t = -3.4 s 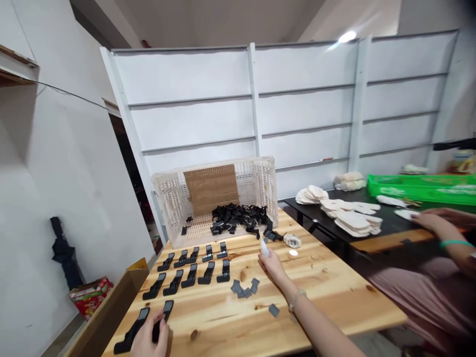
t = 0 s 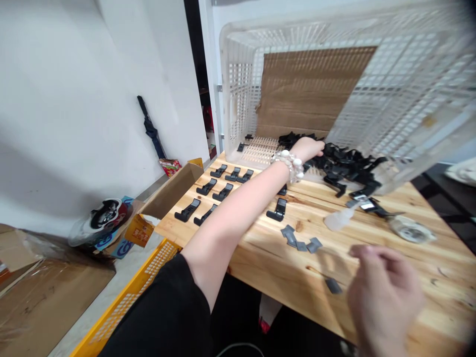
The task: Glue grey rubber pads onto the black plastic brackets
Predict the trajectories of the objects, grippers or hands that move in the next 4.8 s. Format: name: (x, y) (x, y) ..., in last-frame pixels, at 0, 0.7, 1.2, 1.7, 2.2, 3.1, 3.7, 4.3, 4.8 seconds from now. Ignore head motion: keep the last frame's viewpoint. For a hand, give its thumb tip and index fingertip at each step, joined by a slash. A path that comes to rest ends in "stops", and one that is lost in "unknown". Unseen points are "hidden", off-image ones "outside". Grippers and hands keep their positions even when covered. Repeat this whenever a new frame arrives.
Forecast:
white glue bottle: (338, 219) (336, 217) (338, 220) (337, 214) (334, 215) (349, 219) (339, 230) (369, 197) outside
black plastic bracket: hidden hidden hidden hidden hidden hidden (265, 208) (287, 202) (355, 113)
grey rubber pad: hidden hidden hidden hidden hidden hidden hidden (335, 206) (386, 126)
left hand: (322, 146)/(324, 152) (312, 132)/(331, 126) (291, 142)/(302, 134) (294, 146)/(302, 147) (293, 164)/(290, 157) (322, 168)/(316, 162) (280, 207)/(274, 211) (296, 197)/(293, 206) (371, 106)/(378, 109)
right hand: (367, 250)/(366, 252) (325, 225)/(333, 221) (324, 224)/(336, 231) (321, 216)/(330, 226) (324, 218)/(328, 228) (338, 221)/(337, 218) (321, 237)/(314, 230) (338, 203)/(338, 209) (411, 109)/(389, 135)

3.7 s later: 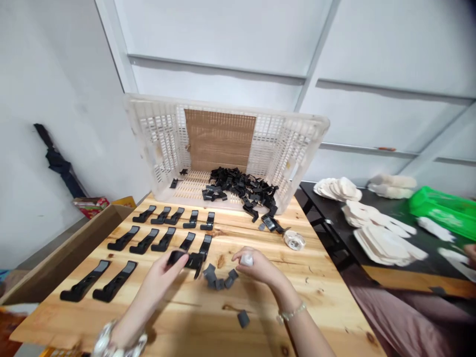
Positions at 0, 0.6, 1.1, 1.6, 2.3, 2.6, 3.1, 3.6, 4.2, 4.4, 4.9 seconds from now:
white glue bottle: (247, 259) (251, 234) (253, 193) (253, 191) (261, 193) (262, 192) (268, 197) (265, 200) (263, 201) (258, 195) (250, 197)
black plastic bracket: (177, 259) (193, 249) (212, 184) (214, 183) (207, 183) (203, 183) (211, 194) (207, 191) (207, 190) (206, 186) (217, 197)
grey rubber pad: hidden (235, 242) (225, 196) (230, 191) (232, 188) (227, 185) (219, 186) (213, 188) (211, 191) (226, 194) (218, 197)
left hand: (190, 255)/(188, 258) (199, 244)/(200, 251) (215, 182)/(226, 180) (227, 186)/(228, 193) (226, 181)/(229, 185) (227, 182)/(228, 186) (227, 188)/(225, 186) (222, 188)/(220, 189) (219, 188)/(231, 183) (227, 186)/(230, 185) (216, 174)/(235, 189)
right hand: (238, 268)/(233, 262) (233, 241)/(239, 243) (227, 189)/(232, 199) (224, 190)/(231, 194) (237, 184)/(237, 191) (235, 184)/(234, 189) (237, 191)/(237, 197) (233, 194)/(234, 200) (231, 195)/(232, 200) (227, 190)/(229, 194) (221, 192)/(225, 196)

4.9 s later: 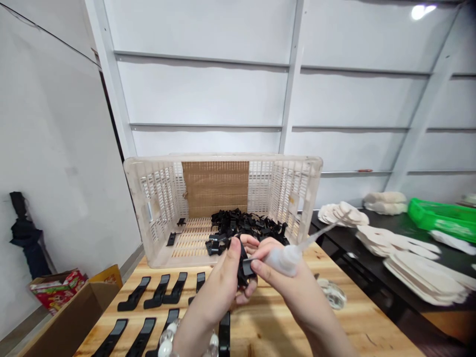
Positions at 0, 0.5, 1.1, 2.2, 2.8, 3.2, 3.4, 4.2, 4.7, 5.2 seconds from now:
white glue bottle: (285, 260) (271, 254) (280, 239) (338, 248) (335, 248) (335, 248) (337, 249) (330, 254) (345, 242) (282, 239)
black plastic bracket: (242, 264) (245, 259) (239, 249) (247, 269) (246, 270) (246, 270) (246, 270) (247, 268) (243, 260) (245, 253)
left hand: (238, 235)/(259, 247) (246, 240)/(256, 238) (246, 237)/(249, 235) (260, 256)/(255, 261) (258, 256)/(250, 255) (260, 256)/(250, 254) (260, 256)/(250, 254) (258, 255)/(255, 249) (255, 248)/(250, 240) (258, 247)/(255, 237)
right hand: (252, 261)/(254, 263) (243, 256)/(246, 255) (282, 226)/(275, 236) (332, 235)/(340, 233) (327, 236)/(333, 231) (326, 237)/(332, 233) (328, 237)/(334, 233) (317, 240)/(326, 236) (345, 233)/(354, 233) (263, 248)/(268, 239)

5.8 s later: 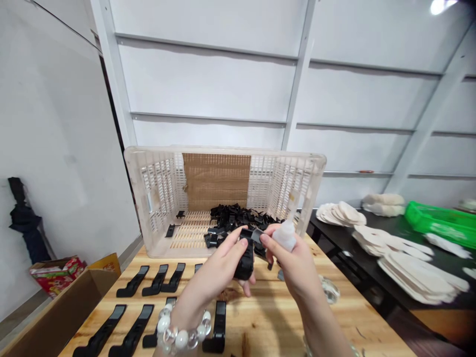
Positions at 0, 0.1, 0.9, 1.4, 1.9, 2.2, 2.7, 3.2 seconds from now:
left hand: (247, 237)/(247, 228) (247, 241)/(250, 229) (247, 246)/(251, 228) (250, 248)/(253, 228) (251, 248)/(253, 228) (252, 248)/(257, 228) (255, 249)/(261, 232) (256, 242)/(265, 244)

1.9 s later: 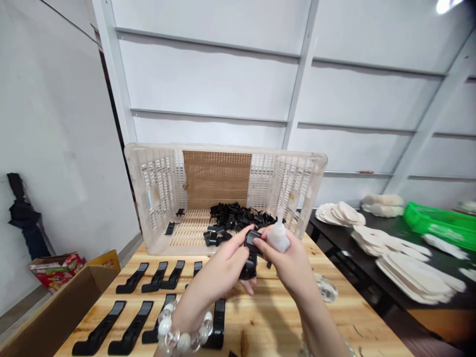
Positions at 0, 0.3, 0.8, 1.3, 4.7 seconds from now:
white glue bottle: (277, 237) (280, 234) (281, 236) (284, 232) (332, 231)
black plastic bracket: (250, 255) (251, 254) (252, 256) (248, 258) outside
grey rubber pad: (251, 238) (253, 239) (254, 241) (252, 242) outside
left hand: (251, 246)/(253, 226) (253, 246)/(257, 226) (255, 247)/(262, 230) (256, 240)/(266, 242) unknown
right hand: (253, 238)/(262, 240) (254, 237)/(263, 236) (255, 241)/(265, 238) (259, 234)/(267, 241) (300, 228)/(308, 233)

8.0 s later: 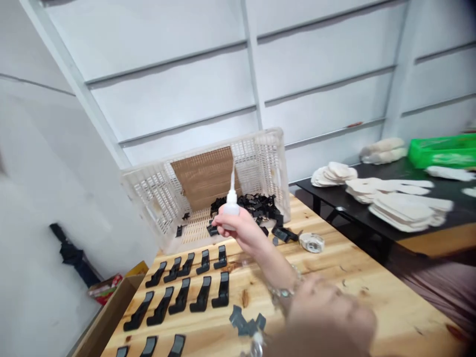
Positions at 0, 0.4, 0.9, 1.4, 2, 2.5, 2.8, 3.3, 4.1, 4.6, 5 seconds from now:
white glue bottle: (231, 207) (237, 209) (271, 191) (285, 183) (296, 188) (276, 199) (266, 199) (280, 234) (257, 274) (260, 308) (257, 278)
black plastic bracket: hidden hidden hidden hidden hidden hidden hidden hidden (247, 296) (225, 292) (231, 297)
grey rubber pad: hidden hidden hidden hidden hidden hidden hidden hidden (255, 324) (257, 325) (246, 298)
left hand: (393, 346)/(364, 329) outside outside outside outside outside outside outside (245, 304)/(251, 300) (223, 282)/(225, 285) (243, 300)/(240, 294)
right hand: (214, 217)/(221, 217) (222, 219)/(227, 218) (255, 190)/(260, 188) (266, 178)/(273, 178) (276, 184)/(288, 186) (258, 200)/(270, 199) (250, 202)/(255, 205) (274, 237)/(278, 233) (246, 287)/(253, 287) (263, 334)/(256, 318) (246, 299)/(250, 293)

